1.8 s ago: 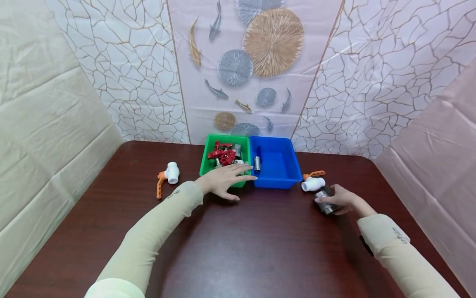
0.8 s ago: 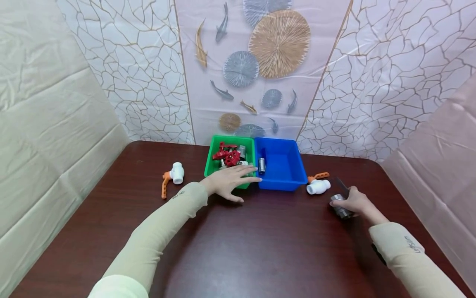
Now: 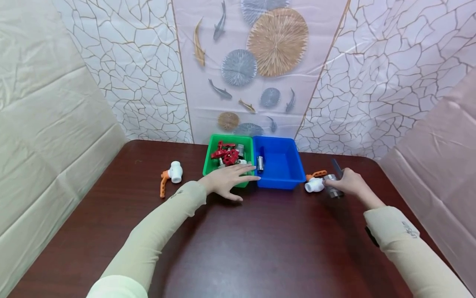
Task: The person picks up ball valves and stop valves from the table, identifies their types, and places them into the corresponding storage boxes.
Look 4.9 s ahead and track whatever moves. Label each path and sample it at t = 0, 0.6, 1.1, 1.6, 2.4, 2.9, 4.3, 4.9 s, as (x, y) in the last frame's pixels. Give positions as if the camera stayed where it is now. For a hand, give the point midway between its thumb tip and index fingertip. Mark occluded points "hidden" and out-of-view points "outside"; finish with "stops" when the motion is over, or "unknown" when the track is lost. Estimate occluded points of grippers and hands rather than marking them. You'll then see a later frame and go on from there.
steel ball valve with dark lever: (333, 185) (314, 169) (295, 161) (283, 166) (282, 170) (279, 172) stops
right hand: (335, 181) (317, 163) (297, 154) (284, 161) (283, 164) (281, 166) stops

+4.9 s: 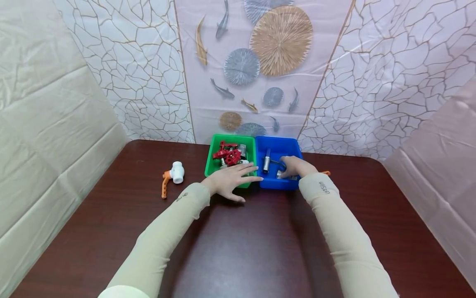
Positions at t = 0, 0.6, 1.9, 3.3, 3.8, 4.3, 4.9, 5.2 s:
left hand: (259, 190) (259, 189) (242, 191) (202, 170) (194, 167) (190, 170) stops
right hand: (283, 168) (285, 167) (298, 167) (308, 171) stops

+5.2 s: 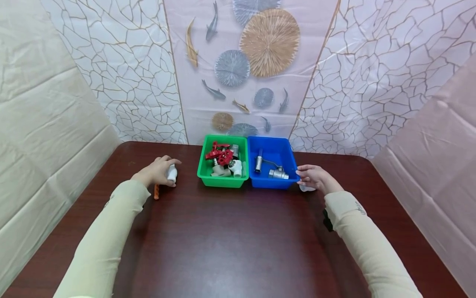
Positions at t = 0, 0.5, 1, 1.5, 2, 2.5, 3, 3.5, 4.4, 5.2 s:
white plastic valve with orange handle: (170, 175) (171, 175) (169, 173) (179, 174) (188, 181) (202, 180) (229, 173) (255, 163) (267, 156) (274, 164)
left hand: (184, 173) (182, 176) (181, 174) (190, 176) (199, 185) (212, 185) (240, 177) (266, 166) (276, 156) (283, 165)

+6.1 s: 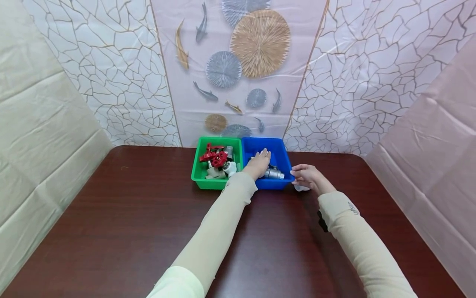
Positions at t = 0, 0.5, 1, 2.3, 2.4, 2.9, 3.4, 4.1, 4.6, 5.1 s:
white plastic valve with orange handle: (302, 187) (302, 187) (302, 187) (302, 187) (302, 187) (302, 187) (302, 187) (302, 183) (301, 182) (304, 177)
left hand: (274, 158) (275, 160) (274, 161) (263, 163) (262, 164) (258, 174) (251, 180) (250, 189) unknown
right hand: (294, 171) (294, 171) (294, 171) (295, 171) (296, 171) (299, 172) (302, 172) (308, 173) (303, 180) (306, 175)

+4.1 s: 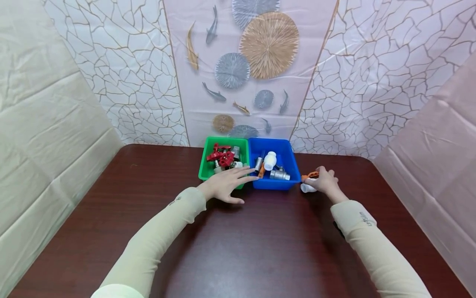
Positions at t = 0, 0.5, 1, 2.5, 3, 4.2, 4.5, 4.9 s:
white plastic valve with orange handle: (309, 185) (307, 183) (311, 178) (279, 160) (280, 158) (273, 156) (271, 156) (269, 155)
right hand: (314, 175) (310, 181) (313, 176) (279, 161) (281, 157) (271, 158) (273, 157) (268, 158)

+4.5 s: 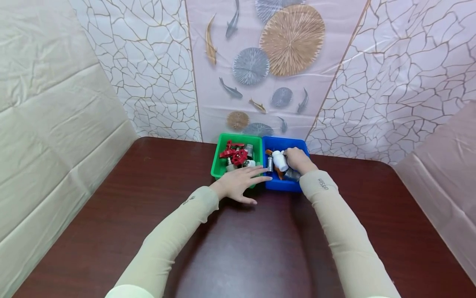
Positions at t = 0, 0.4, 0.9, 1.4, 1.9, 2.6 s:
right hand: (288, 157) (282, 158) (283, 156) (286, 157) (288, 155) (300, 154)

